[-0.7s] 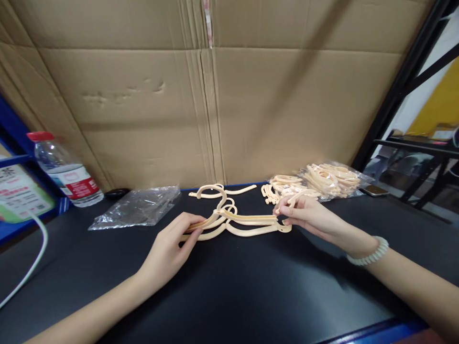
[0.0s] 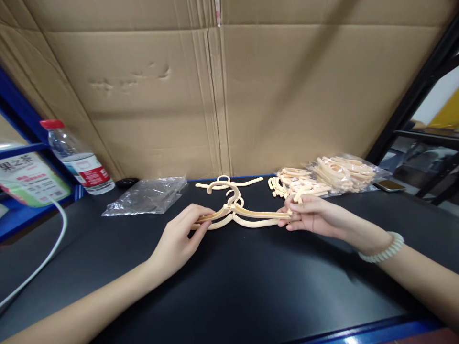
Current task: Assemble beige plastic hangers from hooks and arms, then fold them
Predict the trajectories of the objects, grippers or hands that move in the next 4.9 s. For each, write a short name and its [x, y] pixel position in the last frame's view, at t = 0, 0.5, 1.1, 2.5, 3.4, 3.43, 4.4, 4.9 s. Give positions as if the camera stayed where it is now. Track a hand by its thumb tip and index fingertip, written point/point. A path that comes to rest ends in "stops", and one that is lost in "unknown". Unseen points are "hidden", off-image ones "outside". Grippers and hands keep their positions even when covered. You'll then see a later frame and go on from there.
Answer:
beige plastic hanger: [236, 207] [236, 207] [236, 207] [236, 207] [236, 207] [236, 207] [234, 212] [235, 219]
beige plastic hanger: [230, 209] [231, 211] [230, 201] [228, 200] [234, 211] [234, 212] [236, 206] [237, 208]
beige hanger arm extension: [296, 202] [296, 201] [301, 197] [302, 199] [298, 216] [297, 217] [289, 217] hidden
left hand: [209, 222]/[214, 218] [209, 220]/[215, 218] [209, 221]/[215, 218] [203, 222]/[204, 221] [203, 233]/[204, 238] [203, 233]/[203, 238] [205, 245]/[219, 214] [217, 240]/[221, 210]
right hand: [289, 205]/[290, 209] [287, 208]/[290, 211] [284, 206]/[289, 206] [300, 197]/[299, 193] [298, 224]/[300, 221] [298, 225]/[300, 221] [287, 208]/[276, 207] [273, 225]/[267, 204]

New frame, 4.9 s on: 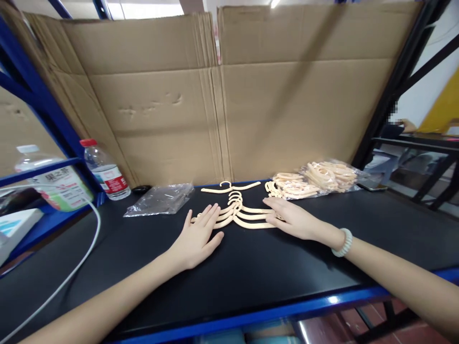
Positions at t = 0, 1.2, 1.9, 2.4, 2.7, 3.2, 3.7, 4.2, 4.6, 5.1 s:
beige plastic hanger: [230, 189] [230, 189] [230, 189] [230, 189] [230, 189] [230, 189] [229, 189] [230, 186] [225, 169] [225, 193]
beige hanger arm extension: hidden hidden hidden hidden hidden hidden [272, 188] [270, 190] [271, 177] [278, 183]
left hand: [221, 232]/[224, 209] [221, 234]/[231, 229] [220, 232]/[229, 224] [222, 236]/[221, 211] [220, 234]/[221, 210] [213, 214]/[214, 199] [223, 191]/[222, 185] [223, 189]/[221, 185] [213, 180]/[212, 180] [217, 212]/[216, 207]
right hand: [267, 219]/[262, 203] [270, 219]/[268, 220] [277, 207]/[272, 209] [282, 212]/[278, 206] [281, 211]/[278, 209] [283, 196]/[278, 197] [272, 192]/[265, 193] [268, 191]/[263, 194] [271, 169]/[267, 169] [277, 180]/[271, 180]

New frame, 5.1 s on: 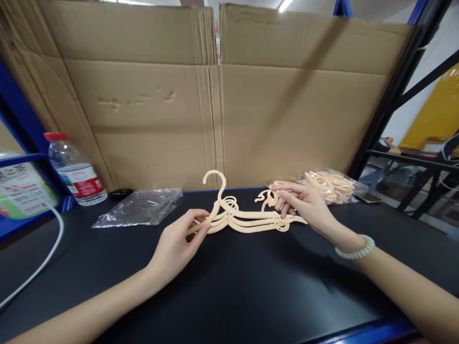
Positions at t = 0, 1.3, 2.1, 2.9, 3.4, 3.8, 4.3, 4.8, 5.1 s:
beige plastic hanger: [219, 204] [217, 205] [222, 212] [225, 217] [218, 213] [219, 213] [221, 215] stops
beige hanger arm extension: [279, 194] [284, 192] [281, 203] [279, 205] [282, 199] [293, 185] [284, 205] [280, 206] [280, 204]
right hand: [279, 190]/[271, 190] [274, 201]/[276, 200] [275, 213]/[279, 214] [272, 217]/[280, 217] [269, 217]/[278, 213] [280, 198]/[286, 197] [277, 207]/[277, 210] [274, 216]/[276, 216] [273, 216]/[278, 217]

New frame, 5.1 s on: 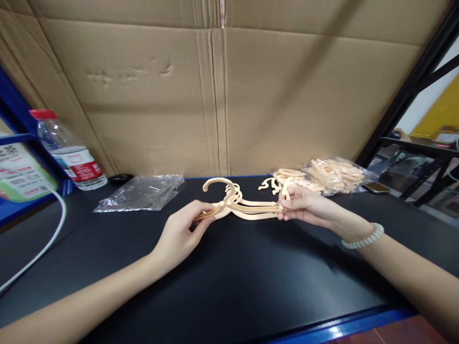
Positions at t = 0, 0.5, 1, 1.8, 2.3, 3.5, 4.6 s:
beige plastic hanger: [226, 204] [222, 194] [219, 189] [234, 200] [234, 199] [233, 195] [233, 195]
beige hanger arm extension: [286, 192] [290, 189] [293, 185] [292, 206] [293, 205] [290, 202] [290, 202]
left hand: [213, 217]/[216, 212] [211, 214]/[215, 208] [203, 206]/[205, 206] [207, 225]/[211, 224] [224, 245]/[222, 212] unknown
right hand: [279, 204]/[284, 205] [274, 198]/[279, 199] [291, 181]/[285, 182] [291, 211]/[289, 213] [257, 242]/[255, 206] [272, 190]/[255, 187] [287, 186]/[280, 194]

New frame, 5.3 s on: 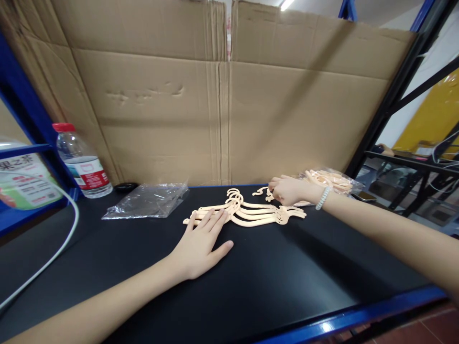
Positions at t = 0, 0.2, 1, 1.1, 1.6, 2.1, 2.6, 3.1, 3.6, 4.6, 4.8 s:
beige hanger arm extension: [272, 196] [272, 194] [255, 190] [256, 189] [261, 188] [261, 188] [261, 188] [263, 187] [260, 188] [254, 184] [238, 229]
beige hanger arm extension: [261, 191] [261, 191] [248, 189] [250, 189] stops
right hand: [282, 199]/[282, 203] [282, 195]/[275, 201] [258, 187]/[247, 187] [261, 185]/[249, 183] [258, 223]/[256, 204] [262, 224]/[259, 204] [271, 205]/[263, 193] [273, 182]/[266, 182] [261, 192]/[260, 193] [253, 190]/[257, 188] [237, 241]/[238, 239]

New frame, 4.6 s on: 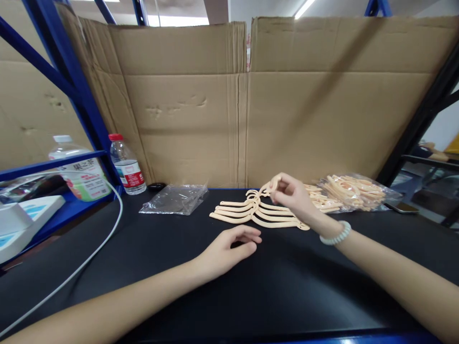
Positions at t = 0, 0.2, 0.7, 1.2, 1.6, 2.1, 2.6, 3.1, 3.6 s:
beige plastic hanger: [252, 219] [252, 219] [252, 219] [256, 223] [268, 214] [280, 213] [281, 218] [279, 224] [276, 219]
beige hanger arm extension: [271, 186] [255, 229] [241, 227] [206, 213] [199, 211] [202, 212] [205, 213] [205, 218] [200, 221]
left hand: [257, 247]/[262, 235] [255, 232]/[261, 233] [246, 225]/[245, 228] [224, 221]/[220, 223] [220, 220]/[215, 224] [219, 217]/[217, 221] [222, 221]/[217, 224] [221, 231]/[211, 233] [221, 229]/[208, 230]
right hand: [270, 192]/[274, 191] [254, 240]/[255, 237] [267, 229]/[253, 218] [271, 230]/[274, 234] [283, 224]/[283, 216] [290, 220]/[289, 217] [291, 221]/[287, 220] [288, 229]/[280, 228] [285, 231]/[281, 226]

